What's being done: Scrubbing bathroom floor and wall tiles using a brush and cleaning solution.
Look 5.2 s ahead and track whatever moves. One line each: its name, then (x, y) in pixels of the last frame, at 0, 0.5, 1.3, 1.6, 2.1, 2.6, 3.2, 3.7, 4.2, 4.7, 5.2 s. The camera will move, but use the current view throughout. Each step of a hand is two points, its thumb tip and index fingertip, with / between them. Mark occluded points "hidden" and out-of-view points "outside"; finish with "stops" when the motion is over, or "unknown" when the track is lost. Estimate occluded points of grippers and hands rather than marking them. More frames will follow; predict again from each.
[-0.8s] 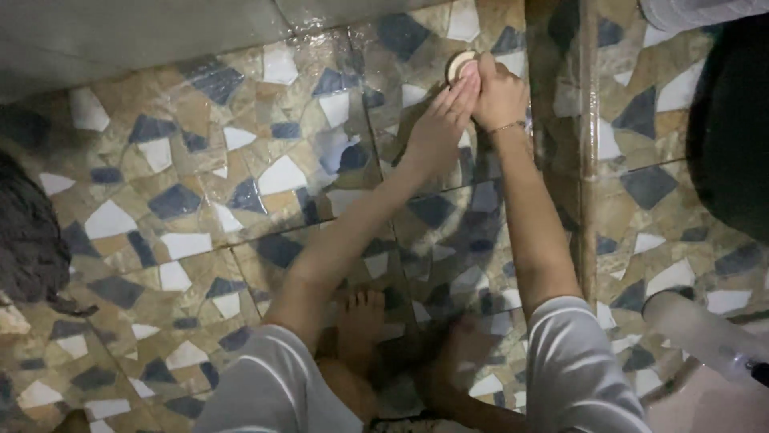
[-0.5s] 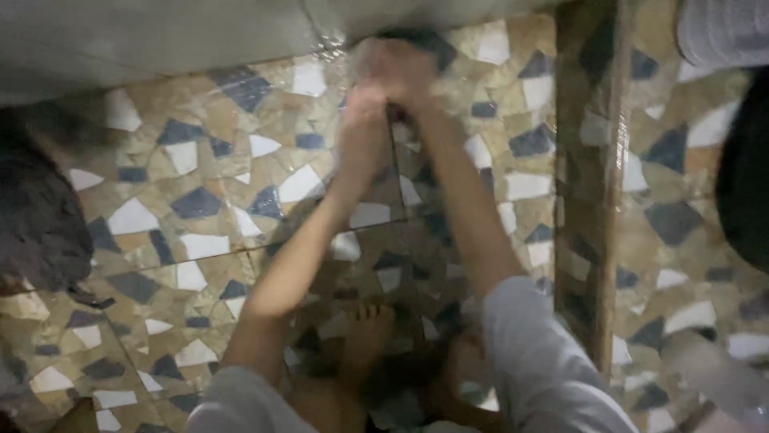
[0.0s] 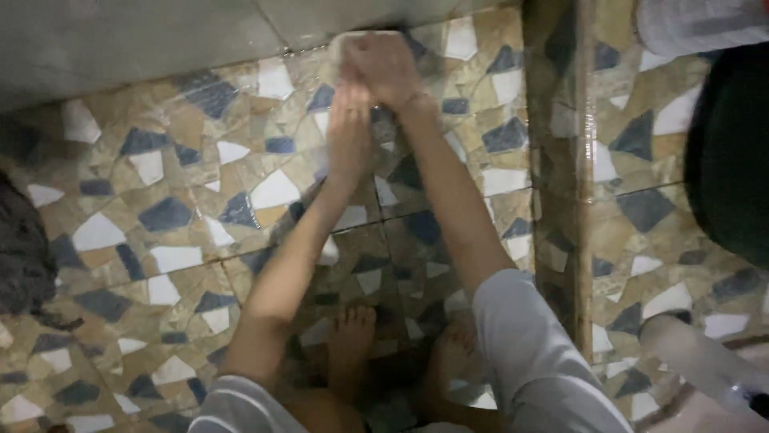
pink and cream scrub brush: (358, 53) outside outside outside outside outside (514, 9) (522, 161) (694, 149) (714, 181) (708, 181)
translucent spray bottle with black nozzle: (703, 363) (703, 363) (703, 363) (703, 363) (703, 363) (703, 363) (703, 363) (703, 363) (703, 363) (703, 363) (728, 323)
left hand: (358, 114)/(353, 78) (527, 65)/outside (380, 78)/(373, 31) (375, 82)/(367, 36) (381, 85)/(371, 47) (389, 123)/(382, 90) (426, 128)/(423, 95) (439, 147)/(436, 116) (473, 180)/(471, 141) (533, 217)/(543, 168) (690, 222)/outside
right hand: (345, 65)/(353, 53) outside outside/(573, 11) outside outside outside/(568, 3) (495, 6)/(529, 13) (522, 173)/(546, 165) (705, 156)/outside outside (742, 356)/outside

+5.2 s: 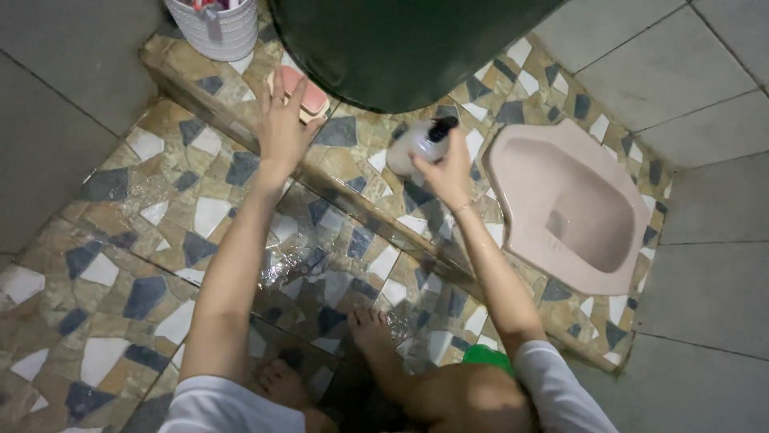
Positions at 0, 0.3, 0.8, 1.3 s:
pink and cream scrub brush: (300, 94) (309, 92) (326, 110) (277, 119)
translucent spray bottle with black nozzle: (419, 144) (431, 149) (454, 169) (454, 169)
left hand: (320, 119)/(301, 70) (336, 138)/(330, 96) (355, 137)/(345, 120) (288, 138)/(263, 88)
right hand: (411, 155)/(437, 131) (426, 157)/(457, 128) (455, 197)/(495, 148) (419, 204)/(430, 151)

